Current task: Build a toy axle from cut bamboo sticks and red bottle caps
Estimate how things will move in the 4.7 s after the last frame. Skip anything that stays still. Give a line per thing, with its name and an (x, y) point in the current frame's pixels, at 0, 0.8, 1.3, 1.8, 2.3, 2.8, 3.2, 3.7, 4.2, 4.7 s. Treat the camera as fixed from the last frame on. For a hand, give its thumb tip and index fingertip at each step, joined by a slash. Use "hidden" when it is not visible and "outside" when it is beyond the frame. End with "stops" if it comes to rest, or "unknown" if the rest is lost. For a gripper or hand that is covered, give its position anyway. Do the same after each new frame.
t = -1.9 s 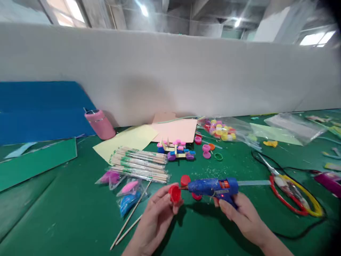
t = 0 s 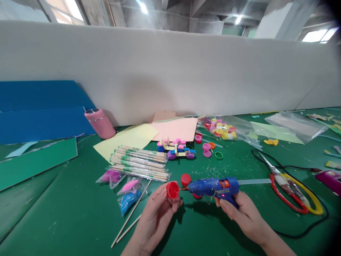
left hand: (168, 190)/(174, 186) (169, 190)/(173, 184) (170, 191)/(175, 185) (169, 191)/(173, 185) (168, 189)/(172, 185) (171, 190)/(175, 183) (171, 190)/(174, 183) (169, 190)/(173, 184) (172, 192)/(176, 185) (175, 193)/(179, 187)
right hand: (221, 200)/(217, 205) (219, 204)/(218, 212) (220, 201)/(217, 207) (220, 201)/(216, 207) (219, 204)/(217, 211) stops

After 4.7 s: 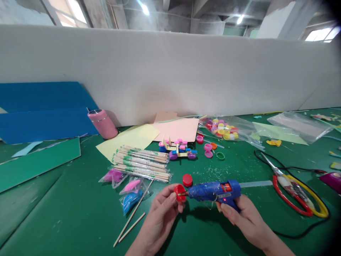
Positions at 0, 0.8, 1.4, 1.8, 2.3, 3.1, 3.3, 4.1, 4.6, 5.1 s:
blue hot glue gun: (216, 192) (216, 193) (215, 193) (216, 193) (216, 192) (216, 191) (215, 192) (219, 180) (230, 166) (230, 169)
left hand: (177, 193)/(181, 187) (173, 191)/(176, 185) (176, 192)/(180, 186) (173, 192)/(178, 185) (172, 191)/(176, 184) (171, 189)/(175, 186) (173, 191)/(177, 186) (172, 191)/(175, 187) (174, 192)/(179, 187) (176, 193)/(179, 187)
right hand: (222, 204)/(219, 212) (221, 205)/(219, 213) (220, 204)/(218, 211) (221, 204)/(217, 210) (222, 203)/(220, 211) (223, 203)/(222, 212) (221, 205)/(220, 211) (223, 192)/(218, 195) (234, 173)/(233, 179) (199, 203)/(198, 185)

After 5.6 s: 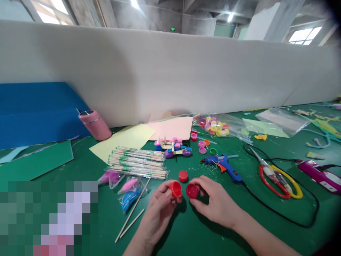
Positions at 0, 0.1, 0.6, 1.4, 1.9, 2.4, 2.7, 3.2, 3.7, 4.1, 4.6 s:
red bottle cap: (176, 189) (175, 188) (175, 188) (181, 192) (181, 193) (181, 194) (182, 194) (181, 193) (178, 191) stops
dark red bottle cap: (192, 191) (189, 191) (190, 186) (186, 193) (187, 193) (187, 193) (187, 194) (186, 193) (184, 190) stops
left hand: (172, 190)/(177, 183) (171, 190)/(176, 184) (173, 189)/(177, 183) (183, 194)/(183, 186) (182, 195)/(184, 186) (182, 196)/(184, 188) (183, 196)/(184, 188) (182, 195)/(183, 187) (178, 193)/(179, 186) (177, 193)/(178, 185) (176, 192)/(178, 185)
right hand: (195, 198)/(190, 191) (190, 201)/(185, 191) (189, 195)/(185, 179) (185, 203)/(180, 184) (186, 203)/(181, 184) (187, 205)/(181, 184) (187, 205)/(181, 184) (186, 203)/(181, 182) (185, 200)/(180, 184) (184, 199)/(179, 183) (184, 200)/(180, 179)

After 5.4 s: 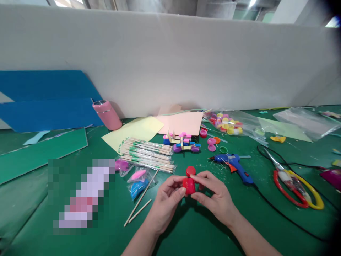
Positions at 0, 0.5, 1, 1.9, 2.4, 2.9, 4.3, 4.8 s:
dark red bottle cap: (192, 186) (192, 184) (195, 184) (194, 185) (191, 186) (194, 183) (195, 190) (196, 192)
left hand: (186, 189)/(187, 180) (186, 189)/(186, 178) (190, 192)/(190, 177) (189, 189)/(190, 180) (186, 184)/(187, 184) (192, 190)/(188, 176) (190, 187)/(190, 190) (193, 192)/(193, 190)
right hand: (194, 196)/(190, 178) (193, 195)/(189, 177) (196, 190)/(191, 177) (196, 193)/(190, 178) (193, 197)/(189, 175) (195, 190)/(191, 179) (192, 204)/(190, 177) (191, 205)/(190, 185)

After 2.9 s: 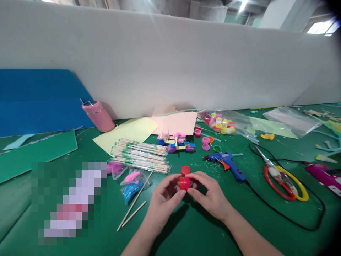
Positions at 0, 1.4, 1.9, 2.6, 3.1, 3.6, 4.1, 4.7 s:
red bottle cap: (183, 183) (183, 190) (185, 191) (178, 188) (182, 185) (186, 186) stops
dark red bottle cap: (188, 183) (189, 190) (190, 191) (183, 187) (187, 185) (191, 186) stops
left hand: (186, 190)/(182, 176) (184, 187)/(185, 190) (186, 192)/(187, 190) (182, 188)/(180, 184) (187, 192)/(183, 182) (188, 196)/(185, 179) (188, 193)/(188, 180) (186, 195)/(185, 178)
right hand: (189, 190)/(185, 179) (186, 204)/(184, 177) (185, 205)/(184, 185) (187, 200)/(190, 168) (198, 178)/(197, 185) (192, 190)/(187, 180) (192, 192)/(187, 181) (193, 193)/(186, 177)

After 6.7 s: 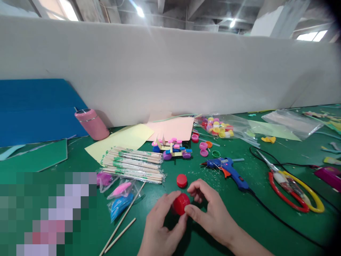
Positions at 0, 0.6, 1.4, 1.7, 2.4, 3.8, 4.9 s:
red bottle cap: (179, 204) (179, 205) (183, 204) (183, 205) (183, 204) (181, 203) (194, 188)
dark red bottle cap: (185, 201) (185, 202) (188, 202) (189, 203) (188, 202) (187, 203) (200, 187)
left hand: (182, 211)/(182, 195) (183, 212)/(182, 195) (180, 212)/(184, 198) (181, 214)/(184, 198) (181, 213)/(184, 197) (182, 204)/(186, 199) (67, 230)/(27, 218)
right hand: (185, 207)/(189, 197) (190, 196)/(187, 205) (184, 215)/(182, 193) (185, 218)/(182, 195) (184, 217)/(179, 195) (187, 216)/(180, 192) (195, 196)/(195, 181)

